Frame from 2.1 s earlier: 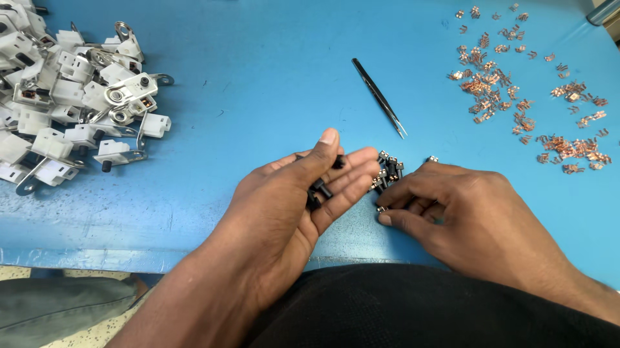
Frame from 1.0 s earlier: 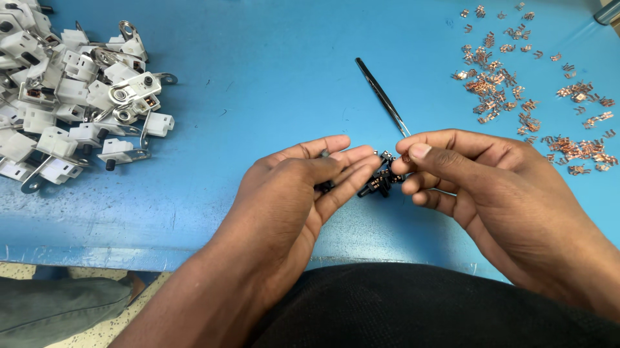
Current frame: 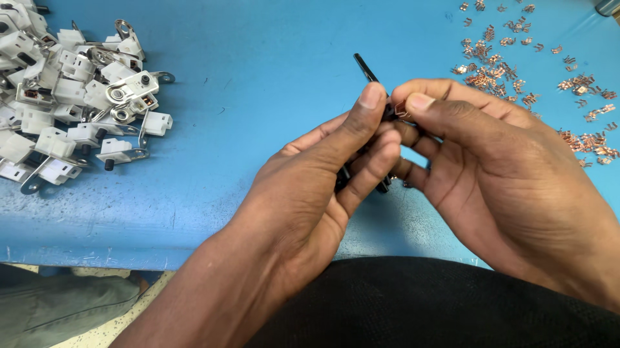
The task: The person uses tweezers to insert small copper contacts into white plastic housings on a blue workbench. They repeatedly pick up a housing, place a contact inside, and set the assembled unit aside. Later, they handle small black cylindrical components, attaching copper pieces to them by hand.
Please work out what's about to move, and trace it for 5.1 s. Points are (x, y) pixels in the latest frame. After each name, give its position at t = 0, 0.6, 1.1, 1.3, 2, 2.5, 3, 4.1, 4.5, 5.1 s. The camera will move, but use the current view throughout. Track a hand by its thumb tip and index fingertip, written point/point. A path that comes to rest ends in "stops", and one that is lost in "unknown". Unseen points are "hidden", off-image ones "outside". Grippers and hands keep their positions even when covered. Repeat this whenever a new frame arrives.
handful of black plastic plungers: (343, 177) (353, 192) (342, 189) (349, 183) (349, 199) (340, 194) (337, 191) (310, 175) (304, 189) (302, 194)
black plastic plunger: (389, 112) (400, 143) (433, 206) stops
black plastic plunger: hidden hidden (375, 144) (396, 133) (422, 154) (415, 146) (397, 139) (434, 218) stops
small copper contact: (401, 113) (405, 146) hidden hidden hidden hidden hidden hidden hidden hidden
small copper contact: hidden hidden (480, 114) (477, 107) (431, 150) (428, 146) hidden hidden hidden hidden
left hand: (369, 97)/(391, 122) (388, 118)/(405, 146) (367, 149)/(375, 152) (378, 141)/(393, 141) (402, 157)/(417, 150) (393, 155)/(408, 147) (382, 155)/(392, 155) (298, 151)/(309, 153) (306, 138)/(323, 160) (305, 142)/(324, 158)
right hand: (432, 100)/(397, 119) (417, 132)/(406, 120) (493, 105)/(507, 109) (483, 115)/(492, 116) (445, 128)/(420, 145) (442, 127)/(420, 154) (414, 123)/(390, 122) (518, 132)/(511, 114) (443, 157)/(434, 151) (441, 184)/(436, 174)

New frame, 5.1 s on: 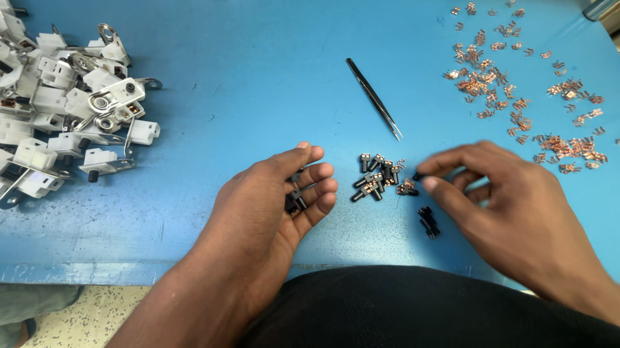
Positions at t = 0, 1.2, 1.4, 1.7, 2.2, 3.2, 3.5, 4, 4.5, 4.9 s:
handful of black plastic plungers: (294, 202) (318, 203) (321, 201) (328, 198) (317, 204) (297, 217) (314, 209) (319, 193) (336, 190) (317, 200)
black plastic plunger: hidden (356, 162) (362, 154) (376, 154) (389, 118) (398, 167) stops
black plastic plunger: hidden hidden hidden hidden hidden (332, 174) (343, 178) (357, 141) (389, 105) (376, 128)
small copper contact: (401, 163) (401, 163) (401, 163) (407, 136) (399, 119) hidden hidden hidden hidden hidden
small copper contact: hidden hidden hidden hidden hidden hidden (426, 159) (401, 133) (403, 98) (405, 126)
left hand: (297, 150)/(316, 165) (346, 137)/(356, 156) (354, 138)/(367, 151) (358, 148)/(369, 156) (367, 136)/(377, 125) (315, 151)/(340, 168) (337, 134)/(381, 157) (339, 128)/(357, 133) (361, 94)/(388, 110) (360, 116)/(378, 131)
right hand: (434, 189)/(430, 179) (420, 166)/(425, 166) (408, 169)/(408, 154) (412, 141)/(410, 137) (433, 108)/(407, 138) (443, 155)/(441, 146) (437, 170)/(441, 165) (424, 128)/(408, 130) (436, 110)/(409, 106) (363, 108)/(355, 85)

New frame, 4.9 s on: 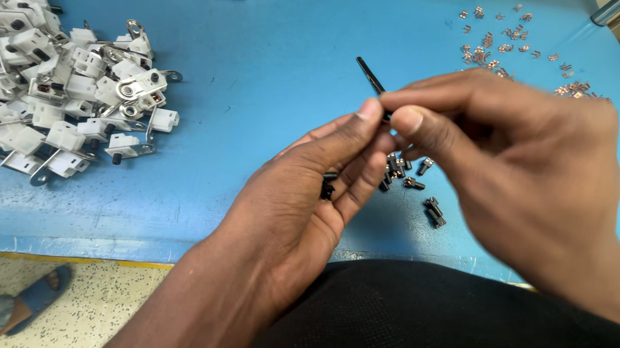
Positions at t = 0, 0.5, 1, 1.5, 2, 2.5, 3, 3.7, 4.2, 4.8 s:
handful of black plastic plungers: (327, 187) (310, 176) (319, 182) (320, 186) (332, 191) hidden hidden (352, 201) (341, 189) (349, 193)
black plastic plunger: (387, 115) (420, 152) (420, 152) (420, 152) (420, 152) (420, 152) hidden hidden hidden hidden
black plastic plunger: hidden hidden hidden hidden hidden (403, 137) (407, 164) (413, 164) (388, 142) (409, 156)
small copper contact: (414, 118) (415, 147) (415, 147) (415, 147) (415, 147) hidden hidden hidden hidden hidden
small copper contact: hidden hidden hidden (470, 177) (480, 199) (451, 146) (413, 163) (423, 169) stops
small copper contact: hidden hidden (459, 146) (455, 166) (455, 166) hidden hidden hidden hidden hidden
left hand: (372, 104)/(388, 122) (312, 154)/(320, 143) (327, 149)/(331, 153) (341, 140)/(353, 149) (367, 143)/(370, 150) (398, 149)/(403, 145) (398, 172)/(406, 171) (406, 172)/(416, 173) (380, 149)/(388, 152) (397, 160)/(410, 162)
right hand: (376, 92)/(368, 73) (459, 153)/(460, 133) (491, 167)/(496, 148) (500, 164)/(512, 134) (488, 208)/(488, 197) (470, 131)/(451, 141) (426, 152)/(422, 156) (430, 143)/(420, 165) (408, 126)/(398, 127) (425, 138)/(417, 160)

